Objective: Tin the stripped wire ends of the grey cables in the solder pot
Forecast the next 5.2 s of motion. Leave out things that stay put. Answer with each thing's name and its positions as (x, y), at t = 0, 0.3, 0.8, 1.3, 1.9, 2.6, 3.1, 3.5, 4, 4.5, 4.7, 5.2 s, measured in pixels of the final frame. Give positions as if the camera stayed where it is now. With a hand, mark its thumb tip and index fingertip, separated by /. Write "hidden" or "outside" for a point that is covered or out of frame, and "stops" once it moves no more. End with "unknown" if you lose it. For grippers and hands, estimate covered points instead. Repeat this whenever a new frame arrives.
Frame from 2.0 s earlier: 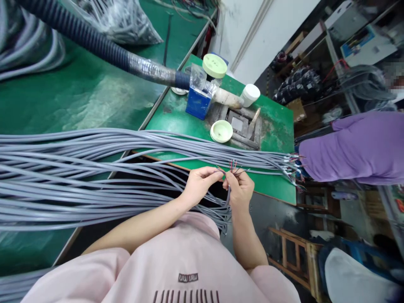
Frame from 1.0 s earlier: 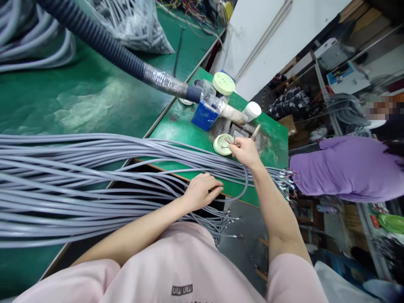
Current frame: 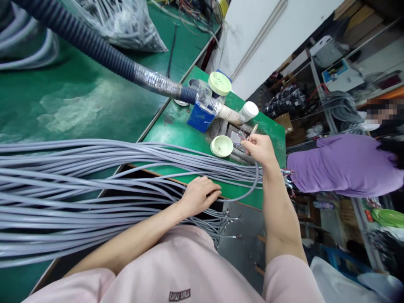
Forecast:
grey cable with stripped wire ends: (247, 194) (246, 190) (243, 188) (250, 199) (233, 223) (232, 224) (231, 219) (230, 216) (250, 197) (243, 186) stops
left hand: (221, 192)/(220, 191) (220, 192)/(221, 191) (220, 192)/(221, 190) (221, 192)/(221, 192) (231, 196)/(228, 195) (231, 197)/(228, 194) (229, 195)/(224, 193) (229, 194)/(225, 192) (223, 186)/(223, 188) (224, 188)/(226, 190) stops
right hand: (243, 142)/(247, 148) (248, 141)/(251, 146) (245, 141)/(246, 145) (249, 166)/(248, 172) (230, 198)/(228, 199) (230, 197)/(227, 200) (231, 190)/(229, 194) (231, 187)/(229, 190) (255, 150)/(258, 158) (244, 139)/(244, 142) stops

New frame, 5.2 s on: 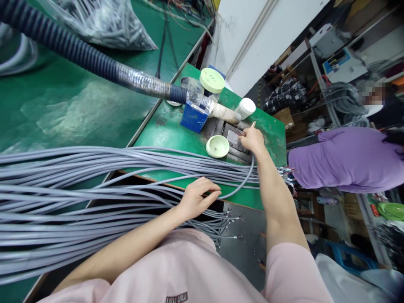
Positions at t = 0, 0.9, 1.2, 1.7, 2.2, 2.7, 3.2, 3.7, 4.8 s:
grey cable with stripped wire ends: (242, 184) (234, 232) (235, 236) (232, 233) (229, 229) (227, 232) stops
left hand: (220, 192)/(222, 194) (229, 200)/(230, 191) (229, 200)/(227, 195) (230, 198)/(226, 195) (225, 196)/(222, 189) (226, 196)/(220, 201) (227, 196)/(220, 198) (224, 196)/(219, 199) (224, 194)/(221, 198)
right hand: (240, 138)/(241, 138) (232, 196)/(229, 194) (231, 199)/(227, 198) (232, 194)/(229, 196) (231, 196)/(226, 202) (225, 203)/(221, 211) stops

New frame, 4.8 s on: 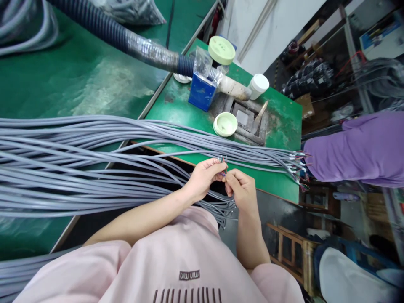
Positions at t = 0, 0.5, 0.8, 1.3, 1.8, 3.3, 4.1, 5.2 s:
grey cable with stripped wire ends: (230, 200) (230, 200) (231, 200) (232, 200) (230, 201) (227, 199) (244, 179) (246, 173)
left hand: (229, 164)/(226, 169) (228, 163)/(226, 169) (228, 163)/(226, 168) (228, 164)/(225, 168) (230, 165)/(225, 171) (232, 167)/(226, 174) (225, 167)/(224, 162) (222, 172)/(223, 168)
right hand: (227, 174)/(224, 183) (227, 173)/(224, 182) (227, 173)/(224, 182) (227, 173)/(224, 182) (224, 179)/(228, 165) (227, 180)/(229, 175) (249, 144)/(248, 141) (242, 119)/(244, 121)

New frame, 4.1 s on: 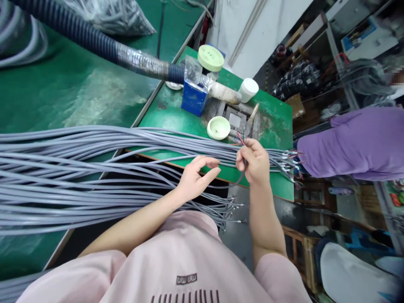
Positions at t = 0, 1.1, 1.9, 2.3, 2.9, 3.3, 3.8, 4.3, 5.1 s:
grey cable with stripped wire ends: (239, 181) (240, 175) (239, 171) (241, 170) (245, 214) hidden hidden hidden hidden
grey cable with stripped wire ends: hidden hidden hidden hidden hidden (204, 159) (219, 166) (242, 190) (226, 205)
left hand: (219, 170)/(219, 166) (218, 175)/(219, 171) (218, 176)/(219, 172) (218, 176)/(219, 172) (205, 161)/(204, 156) (207, 159)/(205, 157) unknown
right hand: (241, 147)/(241, 144) (234, 123)/(236, 124) (241, 117)/(243, 119) (242, 114)/(244, 118) (272, 212)/(271, 219) (205, 204)/(197, 198) (254, 160)/(251, 159) (318, 197)/(302, 183) (226, 210)/(215, 217)

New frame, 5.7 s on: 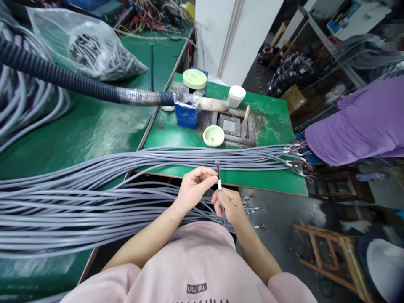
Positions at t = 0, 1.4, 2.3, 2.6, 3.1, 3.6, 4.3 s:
grey cable with stripped wire ends: (223, 210) (225, 205) (240, 180) (239, 179) (240, 178) (244, 176) (243, 175)
right hand: (217, 192)/(213, 203) (221, 181)/(214, 190) (226, 136)/(228, 145) (217, 134)/(219, 140) (219, 131)/(220, 137) (240, 123)/(239, 126) (237, 122)/(238, 125)

